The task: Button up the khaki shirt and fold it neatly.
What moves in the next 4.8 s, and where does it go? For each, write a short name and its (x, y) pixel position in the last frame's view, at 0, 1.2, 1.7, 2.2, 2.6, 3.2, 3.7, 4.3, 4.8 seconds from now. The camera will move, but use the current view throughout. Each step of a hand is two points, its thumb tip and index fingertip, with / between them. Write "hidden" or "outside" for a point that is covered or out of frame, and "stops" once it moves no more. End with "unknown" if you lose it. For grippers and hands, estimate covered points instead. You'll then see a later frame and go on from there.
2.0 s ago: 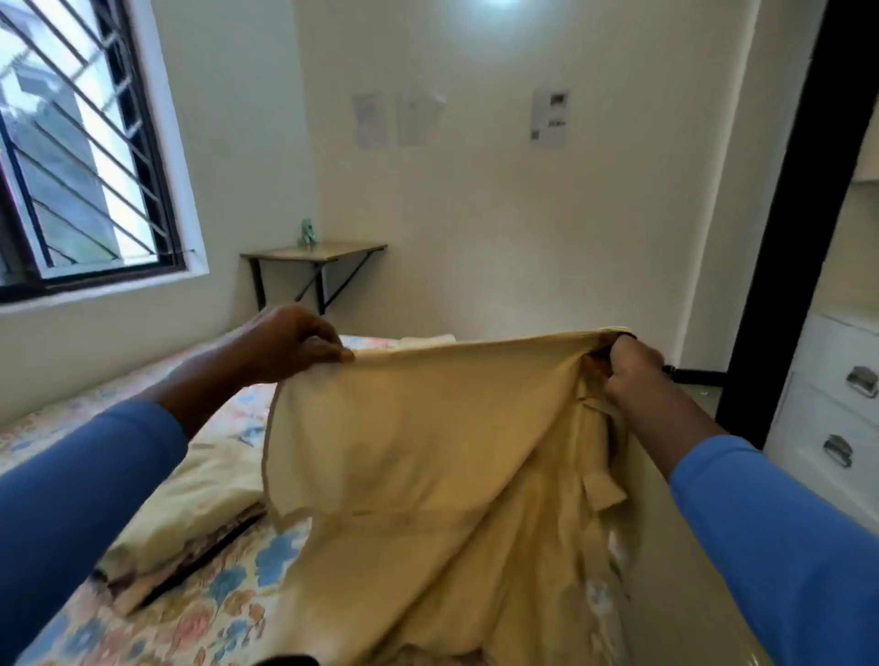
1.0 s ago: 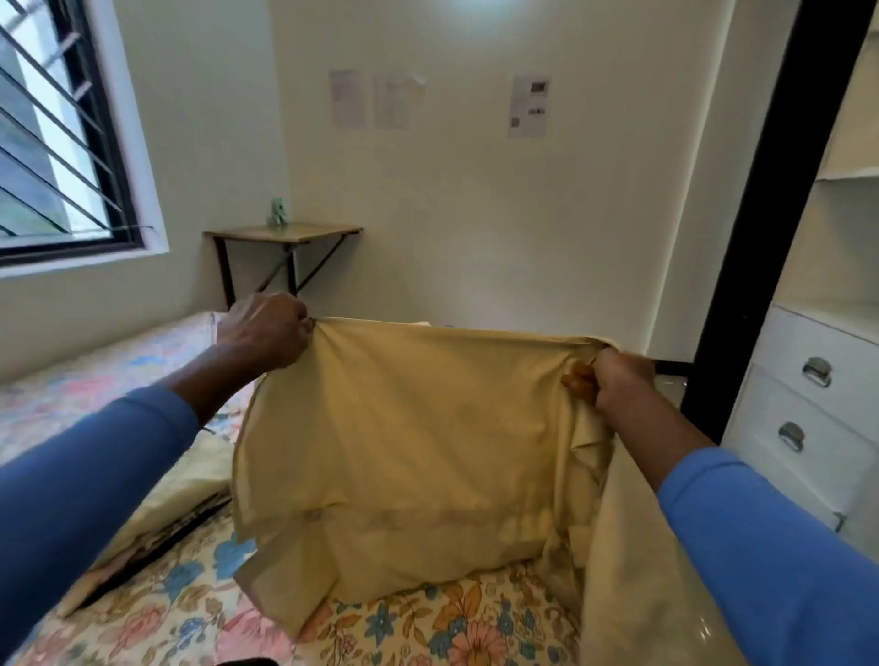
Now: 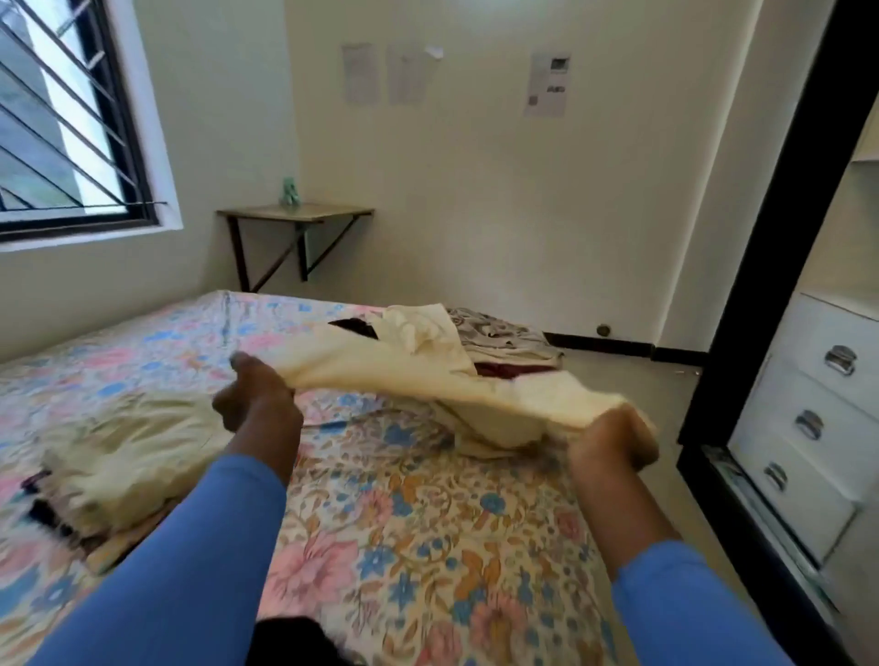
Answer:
khaki button-up shirt: (446, 387) (380, 509) (365, 503) (357, 498) (348, 496) (380, 495) (391, 479) (331, 500) (369, 506)
stack of folded clothes: (124, 467) (146, 472) (110, 456) (119, 457) stops
left hand: (241, 357)/(249, 386) (256, 451)/(229, 480) (202, 429)/(186, 457) (248, 458)/(227, 467) (235, 476)/(209, 501) (197, 567)/(147, 558) (242, 517)/(202, 491) (214, 484)/(205, 499) (249, 484)/(211, 472)
right hand: (616, 410)/(617, 412) (325, 423)/(325, 427) (280, 403)/(287, 400) (280, 389)/(290, 383) (254, 417)/(270, 401) (294, 543)/(306, 510) (306, 484)/(317, 486) (266, 400)/(270, 396) (361, 515)/(364, 486)

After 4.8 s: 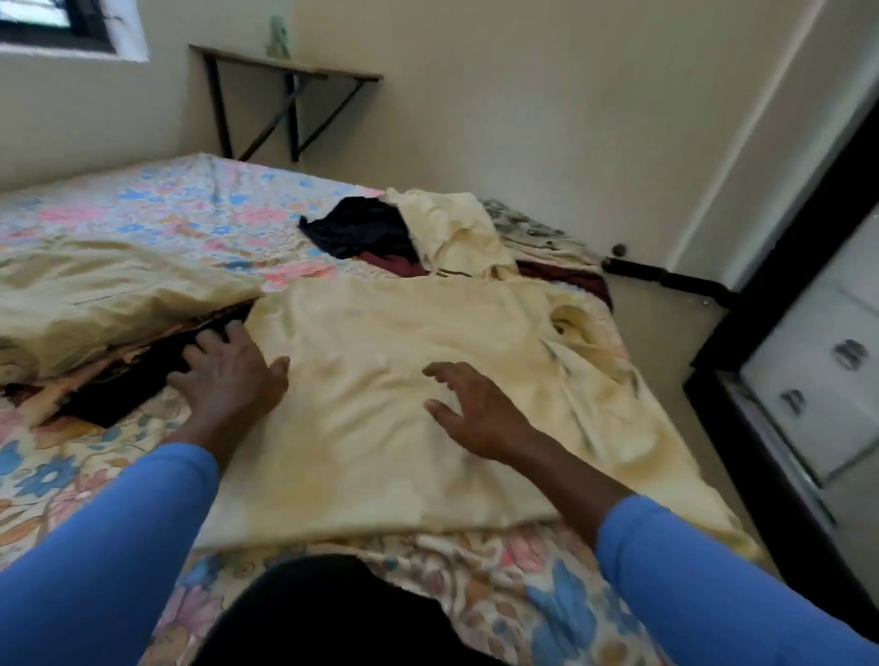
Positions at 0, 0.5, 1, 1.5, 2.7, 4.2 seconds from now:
khaki button-up shirt: (426, 398) (445, 384) (436, 391) (450, 395) (456, 406) (453, 362)
left hand: (285, 362)/(236, 344) (555, 501)/(541, 443) (567, 464)/(551, 416) (597, 496)/(582, 438) (537, 512)/(537, 498) (535, 423)/(505, 381)
right hand: (428, 406)/(427, 374) (607, 409)/(612, 396) (632, 351)/(638, 362) (663, 410)/(663, 422) (716, 503)/(723, 510) (711, 390)/(711, 397)

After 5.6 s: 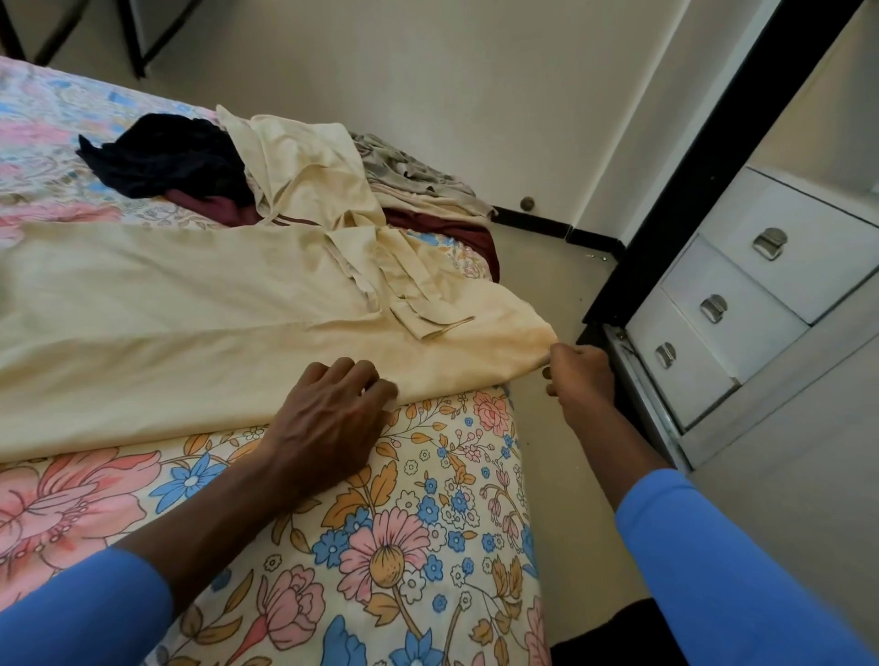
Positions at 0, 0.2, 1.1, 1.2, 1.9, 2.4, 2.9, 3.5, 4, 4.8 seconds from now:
khaki button-up shirt: (261, 330) (253, 333) (232, 332) (244, 319) (211, 323) (213, 334) (247, 329) (250, 332) (309, 344) (303, 327)
left hand: (387, 411)/(389, 391) (397, 417)/(398, 399) (217, 368)/(211, 306) (265, 380)/(260, 324) (278, 371)/(265, 347) (147, 380)/(163, 354) (54, 338)/(7, 284) (212, 354)/(159, 340) (278, 239)/(276, 217) (229, 216)/(220, 209)
right hand: (556, 351)/(553, 360) (560, 366)/(582, 352) (304, 325)/(325, 309) (389, 297)/(427, 284) (424, 298)/(416, 293) (261, 371)/(265, 406) (377, 345)/(394, 313) (348, 380)/(356, 333) (398, 228)/(390, 225) (397, 222)/(399, 224)

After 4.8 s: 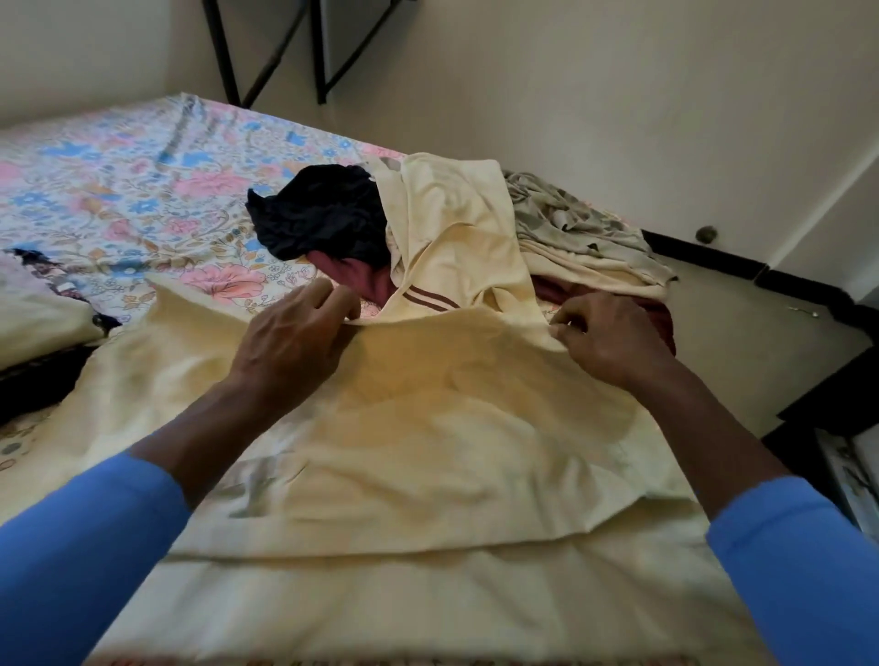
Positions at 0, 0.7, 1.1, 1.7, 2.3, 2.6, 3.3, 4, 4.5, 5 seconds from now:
khaki button-up shirt: (412, 467) (375, 513) (395, 513) (361, 494) (371, 494) (347, 524) (270, 602) (373, 578) (390, 602) (395, 596)
left hand: (349, 320)/(341, 313) (153, 528)/(188, 469) (183, 426)/(159, 387) (375, 489)/(357, 413) (373, 487)/(359, 416) (373, 489)/(359, 419) (161, 352)/(269, 374) (198, 561)/(225, 581) (191, 646)/(209, 605) outside/(400, 607)
right hand: (552, 329)/(554, 328) (414, 561)/(433, 493) (421, 559)/(439, 500) (516, 361)/(542, 345) (562, 360)/(581, 340) (722, 192)/(741, 186) (227, 389)/(223, 275) (578, 479)/(595, 386) (684, 497)/(671, 518) (627, 534)/(608, 553)

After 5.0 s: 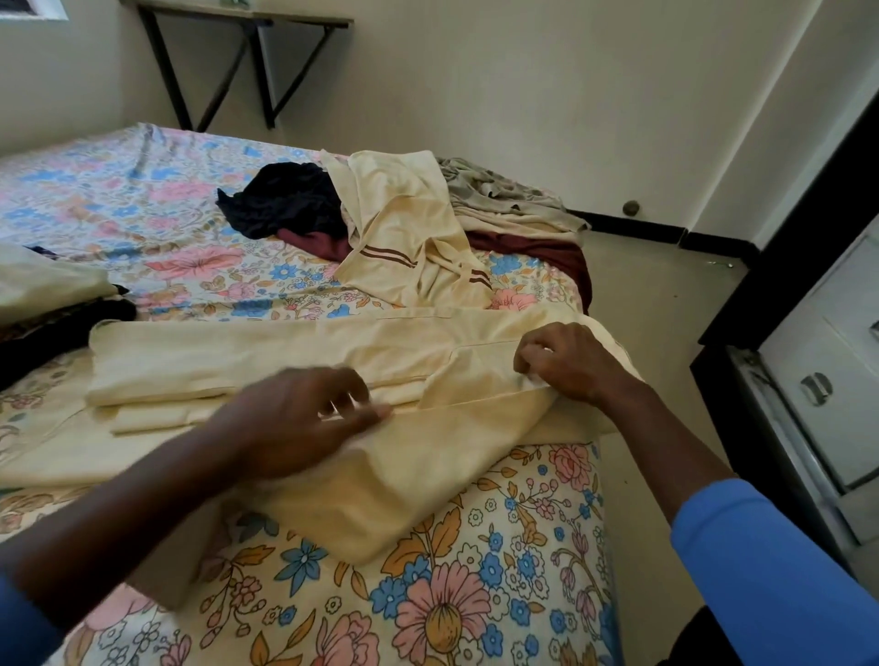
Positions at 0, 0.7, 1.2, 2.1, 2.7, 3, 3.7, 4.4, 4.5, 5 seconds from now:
khaki button-up shirt: (371, 398) (389, 388) (373, 389) (388, 389) (371, 393) (384, 391) (389, 393) (489, 376) (494, 376) (482, 376)
left hand: (390, 408)/(373, 397) (338, 295)/(326, 300) (481, 450)/(473, 397) (364, 400)/(309, 379) (193, 332)/(193, 316) (163, 339)/(128, 330) (159, 376)/(101, 387) (403, 312)/(381, 302) (457, 333)/(427, 321) (299, 380)/(272, 381)
right hand: (526, 352)/(519, 374) (537, 308)/(538, 295) (537, 312)/(534, 311) (422, 369)/(425, 351) (403, 407)/(419, 347) (401, 386)/(418, 350) (370, 389)/(385, 346) (461, 316)/(419, 348) (467, 313)/(421, 347) (452, 351)/(451, 282)

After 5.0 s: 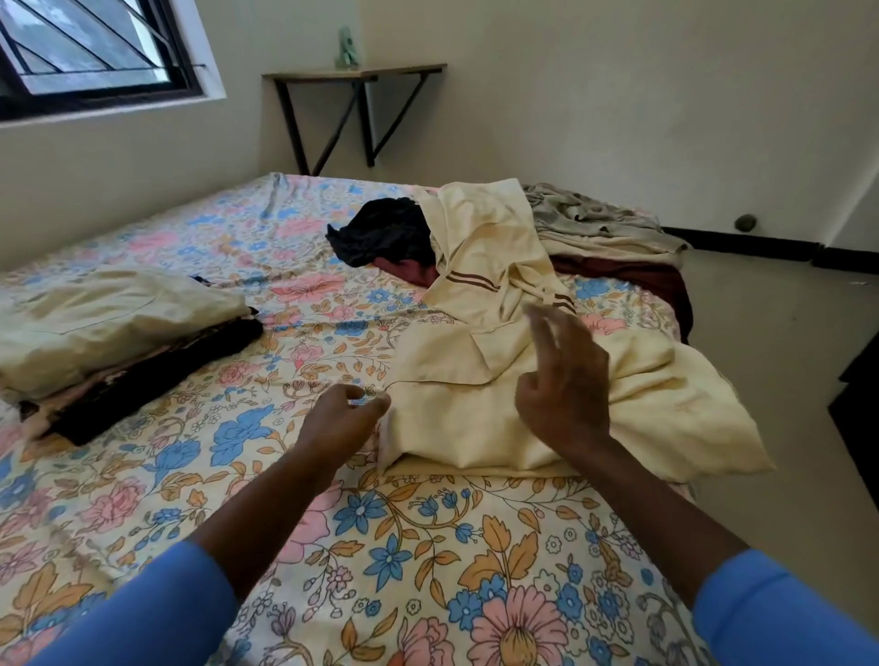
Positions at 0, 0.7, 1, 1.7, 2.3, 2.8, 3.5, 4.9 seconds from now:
khaki button-up shirt: (563, 401) (558, 400) (546, 401) (432, 418) (481, 406) (460, 336) (441, 448) (427, 453)
left hand: (389, 394)/(366, 393) (444, 440)/(388, 367) (413, 365)/(376, 405) (343, 293)/(311, 306) (588, 464)/(532, 376) (439, 291)/(430, 270) (344, 395)/(335, 398) (368, 436)/(330, 451)
right hand: (532, 374)/(532, 307) (484, 399)/(496, 359) (491, 404)/(506, 361) (529, 388)/(572, 367) (575, 382)/(556, 406) (594, 330)/(596, 323) (523, 396)/(528, 412) (479, 425)/(503, 431)

